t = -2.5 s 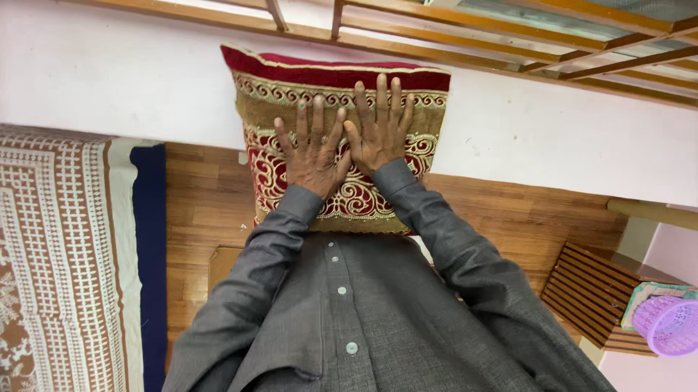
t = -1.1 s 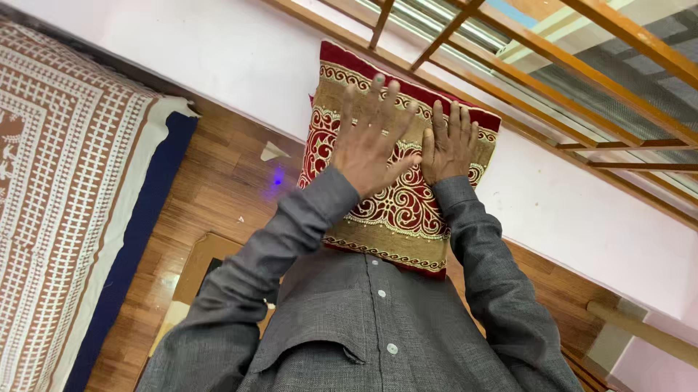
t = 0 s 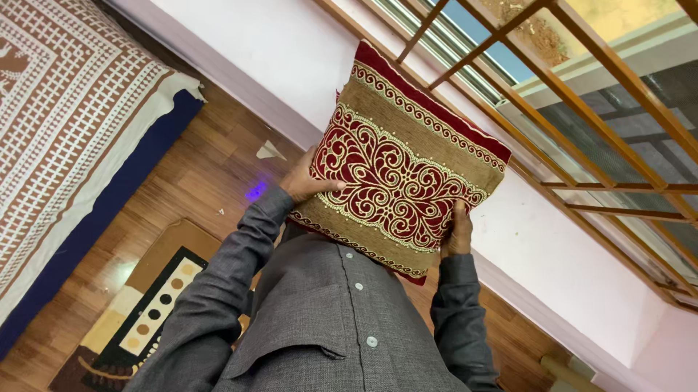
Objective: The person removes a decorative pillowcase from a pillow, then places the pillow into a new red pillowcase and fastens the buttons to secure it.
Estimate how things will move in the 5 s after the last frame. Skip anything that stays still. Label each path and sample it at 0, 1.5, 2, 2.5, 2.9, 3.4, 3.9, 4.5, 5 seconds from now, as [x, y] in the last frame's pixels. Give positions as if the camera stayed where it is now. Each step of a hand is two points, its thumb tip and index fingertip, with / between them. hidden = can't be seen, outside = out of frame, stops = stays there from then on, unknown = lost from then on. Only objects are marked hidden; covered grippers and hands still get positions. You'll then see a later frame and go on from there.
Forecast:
red cushion with gold embroidered front: [401, 166] [359, 152] [367, 155] [366, 162] [360, 151] [364, 147] [363, 145] [361, 137] [366, 132]
left hand: [342, 188]/[327, 144] [309, 187]/[299, 169] [312, 185]/[300, 167] [304, 186]/[298, 171] [296, 180]/[306, 172] [284, 175]/[294, 163] [285, 176]/[297, 165] [311, 196]/[318, 181] [305, 193]/[311, 173]
right hand: [465, 206]/[454, 192] [334, 158]/[346, 113] [357, 132]/[375, 92] [338, 95]/[357, 64] [381, 144]/[403, 108] [424, 140]/[451, 112] [441, 206]/[446, 193] [410, 220]/[409, 201] [420, 200]/[415, 196]

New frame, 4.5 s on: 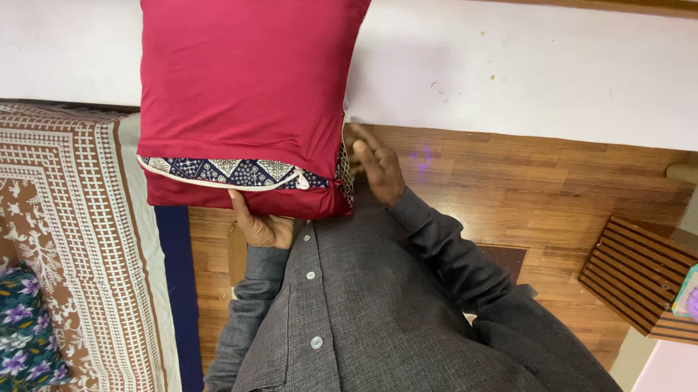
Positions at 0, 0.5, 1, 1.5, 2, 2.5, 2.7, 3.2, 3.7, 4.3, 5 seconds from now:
red cushion with gold embroidered front: [246, 96] [255, 87] [242, 92] [231, 101] [217, 100] [192, 114] [204, 117] [230, 117] [215, 118] [198, 118] [202, 104]
left hand: [231, 191]/[244, 165] [218, 196]/[228, 165] [214, 196]/[218, 169] [215, 193]/[209, 166] [191, 182]/[207, 151] [182, 186]/[191, 163] [214, 187]/[219, 166] [230, 181]/[237, 165] [225, 181]/[239, 163] [226, 181]/[240, 162] [193, 173]/[194, 152]
right hand: [357, 145]/[355, 121] [357, 116]/[352, 115] [360, 152]/[352, 148] [382, 162]/[375, 167] [288, 172]/[274, 128] [228, 172]/[187, 139] [231, 168]/[189, 139] [298, 194]/[290, 170] [318, 134]/[326, 134] [298, 100]/[298, 100] [306, 133]/[301, 132]

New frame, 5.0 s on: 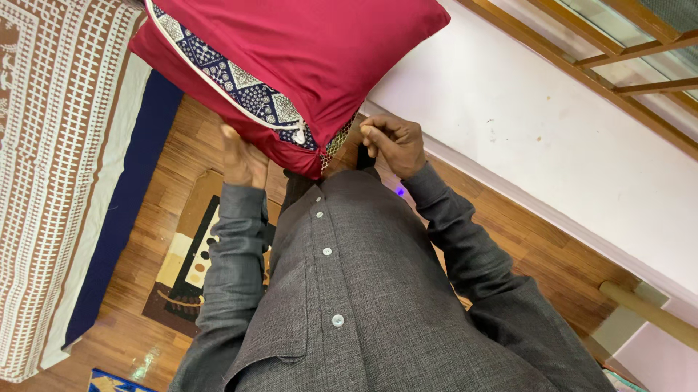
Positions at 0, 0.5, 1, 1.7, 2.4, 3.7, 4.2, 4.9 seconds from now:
red cushion with gold embroidered front: [292, 57] [291, 62] [332, 59] [383, 57] stops
left hand: [244, 120]/[244, 97] [220, 109]/[211, 79] unknown
right hand: [369, 127]/[364, 124] [330, 152]/[324, 151] [312, 111]/[309, 110] [314, 102]/[312, 102] [291, 107]/[291, 105] [278, 153]/[277, 145] [288, 160]/[290, 154] [285, 105]/[286, 98]

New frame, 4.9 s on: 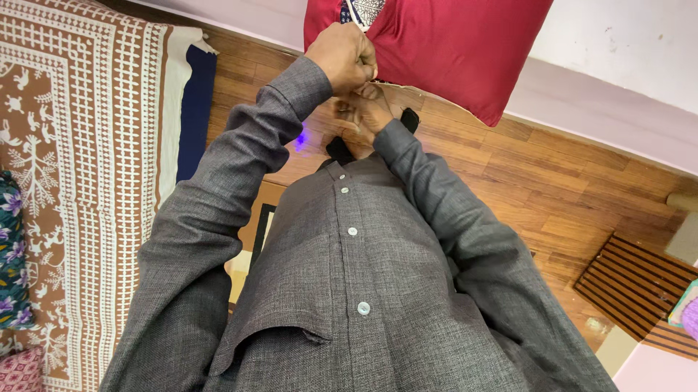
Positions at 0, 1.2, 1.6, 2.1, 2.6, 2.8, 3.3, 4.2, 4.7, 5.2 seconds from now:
left hand: [370, 69]/[368, 70] [377, 66]/[373, 73] [377, 70]/[377, 71] [377, 74]/[378, 77] [372, 95]/[371, 92] [373, 99]/[373, 94] [369, 109]/[378, 96] [371, 100]/[369, 100] [360, 93]/[362, 94] [347, 88]/[351, 84]
right hand: [342, 93]/[341, 86] [354, 108]/[349, 109] [342, 89]/[342, 93] [367, 108]/[362, 108] [388, 103]/[383, 112] [392, 92]/[390, 102] [382, 81]/[392, 87] [377, 117]/[373, 111] [395, 96]/[393, 97] [376, 109]/[379, 108]

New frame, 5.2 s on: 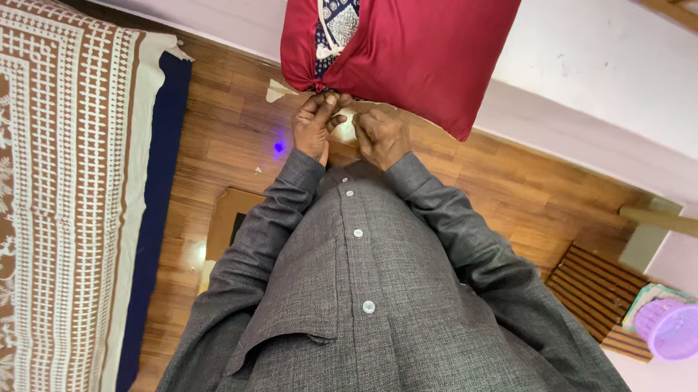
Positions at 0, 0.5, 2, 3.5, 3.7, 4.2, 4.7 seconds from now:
left hand: [330, 98]/[334, 94] [330, 96]/[335, 92] [355, 106]/[361, 103] [354, 107]/[362, 103] [350, 108]/[359, 103] [344, 107]/[352, 101] [340, 108]/[347, 102]
right hand: [358, 120]/[362, 119] [365, 118]/[367, 118] [355, 96]/[355, 94] [365, 106]/[366, 99] [360, 106]/[362, 99] [362, 97]/[359, 94] [346, 114]/[341, 85]

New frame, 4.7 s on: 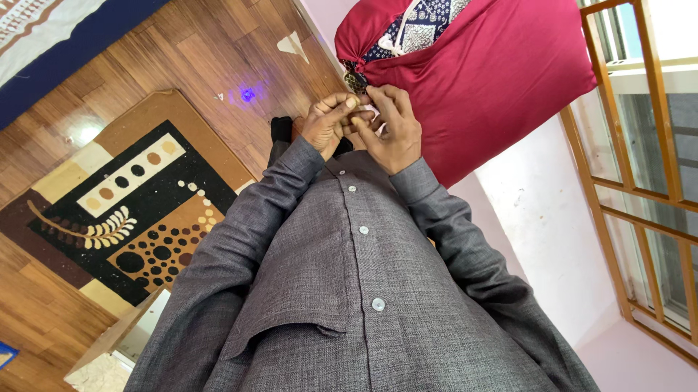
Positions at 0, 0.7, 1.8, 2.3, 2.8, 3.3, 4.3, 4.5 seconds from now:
red cushion with gold embroidered front: [469, 63] [469, 63] [469, 63] [469, 63] [469, 63] [469, 63] [479, 51] [463, 64]
left hand: [348, 101]/[357, 100] [350, 105]/[360, 102] [349, 91]/[353, 92] [355, 82]/[361, 83] [352, 75]/[353, 79] [351, 81]/[352, 85] [385, 38]/outside [358, 91]/[336, 48]
right hand: [362, 114]/[374, 87] [375, 105]/[373, 104] [385, 117]/[381, 113] [386, 99]/[382, 95] [379, 108]/[383, 105] [381, 115]/[381, 116] [487, 129]/[499, 116] [490, 146]/[508, 126]

